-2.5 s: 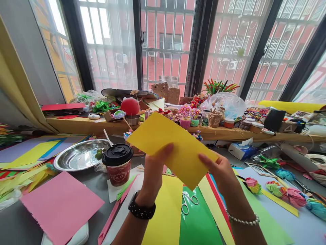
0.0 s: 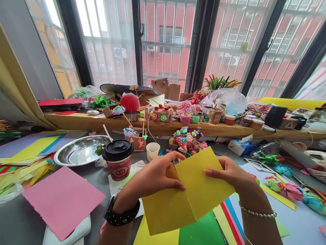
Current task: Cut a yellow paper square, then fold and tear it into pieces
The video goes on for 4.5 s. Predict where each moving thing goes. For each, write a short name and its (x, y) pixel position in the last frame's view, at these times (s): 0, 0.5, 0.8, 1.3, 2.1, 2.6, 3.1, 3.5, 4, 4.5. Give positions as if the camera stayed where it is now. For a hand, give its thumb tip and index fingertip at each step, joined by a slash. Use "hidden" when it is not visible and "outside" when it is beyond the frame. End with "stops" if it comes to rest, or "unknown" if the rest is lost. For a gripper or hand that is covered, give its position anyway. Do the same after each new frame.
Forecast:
yellow paper sheet: (196, 187) (197, 188) (197, 189) (199, 188) (202, 189) (202, 189) (209, 151) (197, 148) (189, 152) (186, 155)
left hand: (186, 190)/(185, 163) (185, 183)/(185, 160) (186, 184)/(184, 160) (190, 182)/(185, 161) (192, 187)/(186, 164) (188, 195)/(189, 164) (161, 140)/(168, 141) (180, 143)/(177, 136) (172, 143)/(168, 138) (170, 142)/(169, 138)
right hand: (203, 171)/(199, 171) (203, 169)/(199, 169) (203, 169)/(198, 169) (204, 169)/(201, 169) (206, 169)/(203, 169) (206, 170)/(204, 170) (214, 147)/(214, 147) (201, 147)/(201, 144) (191, 149)/(190, 148) (189, 150)/(189, 148)

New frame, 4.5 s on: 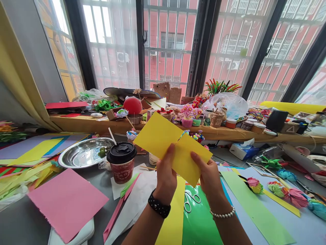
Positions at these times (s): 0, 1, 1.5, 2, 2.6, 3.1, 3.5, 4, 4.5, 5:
yellow paper sheet: (190, 158) (192, 157) (217, 145) (208, 147) (192, 152) (187, 150) (184, 154) (196, 167) (197, 172) (196, 186)
yellow paper square: hidden (154, 136) (181, 154) (184, 197) stops
left hand: (174, 145)/(172, 141) (166, 142)/(167, 141) (177, 170)/(177, 171) (188, 163)/(186, 165) (189, 150)/(193, 150) (186, 147)/(192, 148) (181, 147)/(187, 152) (192, 158)/(195, 170) (193, 162)/(194, 176) (188, 162)/(188, 162)
right hand: (193, 153)/(192, 151) (198, 151)/(197, 150) (222, 145)/(224, 145) (212, 146)/(212, 145) (202, 159)/(200, 143) (193, 162)/(188, 146) (200, 160)/(198, 139) (204, 153)/(200, 151) (203, 154)/(200, 156) (195, 163)/(194, 167)

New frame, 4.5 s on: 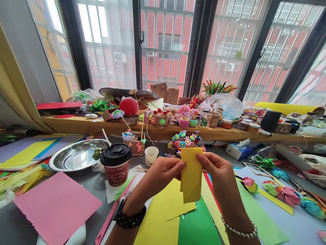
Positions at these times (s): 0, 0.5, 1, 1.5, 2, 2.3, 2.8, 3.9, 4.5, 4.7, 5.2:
yellow paper sheet: (192, 174) (191, 188) (189, 182) (186, 177) (190, 165) (185, 159) (181, 151) (185, 166) (181, 172) (181, 170) (184, 178)
left hand: (187, 164)/(189, 178) (182, 163)/(183, 163) (180, 162)/(180, 164) (176, 159)/(176, 162) (187, 159)/(184, 163) (183, 156)/(181, 158) (182, 156)/(181, 158) (182, 166)/(181, 167) (175, 161)/(177, 163) (175, 159)/(175, 162) (181, 170)/(182, 171)
right hand: (198, 155)/(195, 158) (189, 164)/(189, 168) (189, 165)/(188, 169) (185, 168)/(187, 173) (193, 158)/(191, 162) (189, 160)/(189, 165) (190, 159)/(190, 163) (191, 159)/(188, 162) (192, 165)/(189, 170) (194, 165)/(192, 169) (192, 169)/(189, 172)

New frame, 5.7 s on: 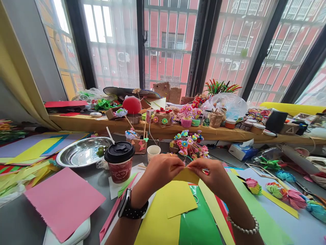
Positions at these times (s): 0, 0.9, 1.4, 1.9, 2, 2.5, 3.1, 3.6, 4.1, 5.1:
yellow paper sheet: (186, 176) (191, 177) (179, 166) (188, 172) (193, 171) (196, 175) (182, 163) (191, 169) (180, 161) (185, 171)
left hand: (182, 167)/(183, 169) (186, 168)/(189, 167) (175, 162)/(177, 164) (175, 163)/(177, 166) (170, 159)/(172, 161) (186, 167)/(188, 169) (172, 160)/(175, 162) (173, 157)/(175, 152) (172, 160)/(174, 162) (178, 165)/(180, 167)
right hand: (191, 168)/(188, 170) (198, 168)/(194, 171) (208, 162)/(205, 164) (198, 167)/(192, 170) (202, 166)/(196, 168) (198, 170)/(194, 171) (203, 159)/(201, 156) (197, 166)/(191, 167) (209, 156)/(204, 155) (192, 166)/(187, 168)

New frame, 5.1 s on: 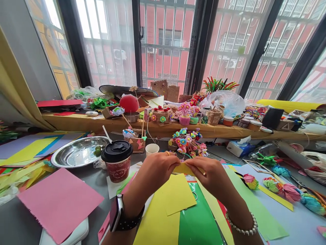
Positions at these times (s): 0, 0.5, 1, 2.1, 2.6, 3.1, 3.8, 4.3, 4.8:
yellow paper sheet: (183, 169) (183, 170) (185, 168) (180, 163) (187, 155) (192, 161) (197, 171) (201, 172) (209, 173)
left hand: (176, 163)/(179, 165) (174, 164)/(179, 165) (176, 158)/(178, 153) (179, 153)/(180, 158) (195, 165)/(181, 139) (207, 178)/(190, 143) (191, 160)/(196, 157) (192, 165)/(197, 161) (200, 178)/(209, 171)
right hand: (190, 164)/(185, 166) (188, 166)/(184, 169) (191, 163)/(185, 166) (193, 158)/(191, 163) (196, 154)/(195, 159) (200, 160)/(197, 162) (209, 158)/(205, 156) (204, 164)/(197, 160) (211, 170)/(204, 167)

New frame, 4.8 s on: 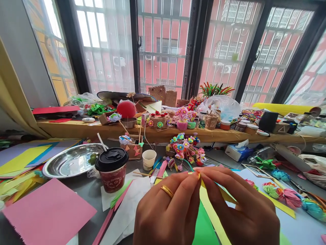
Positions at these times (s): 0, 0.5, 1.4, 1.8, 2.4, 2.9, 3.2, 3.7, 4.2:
yellow paper sheet: (204, 184) (203, 189) (200, 210) (201, 221) (199, 221) (197, 219) (197, 216) (194, 210) (197, 216)
left hand: (195, 189)/(204, 182) (195, 192)/(203, 193) (189, 191)/(194, 198) (193, 189)/(195, 195) (187, 185)/(191, 189) (187, 183)/(193, 188) (187, 182)/(191, 185) (187, 180)/(186, 164) (189, 178)/(174, 160)
right hand: (205, 180)/(199, 177) (206, 184)/(200, 183) (206, 195)/(201, 198) (210, 190)/(200, 191) (204, 193)/(197, 188) (204, 182)/(194, 183) (204, 181)/(193, 180) (202, 179)/(195, 180) (205, 177)/(195, 179)

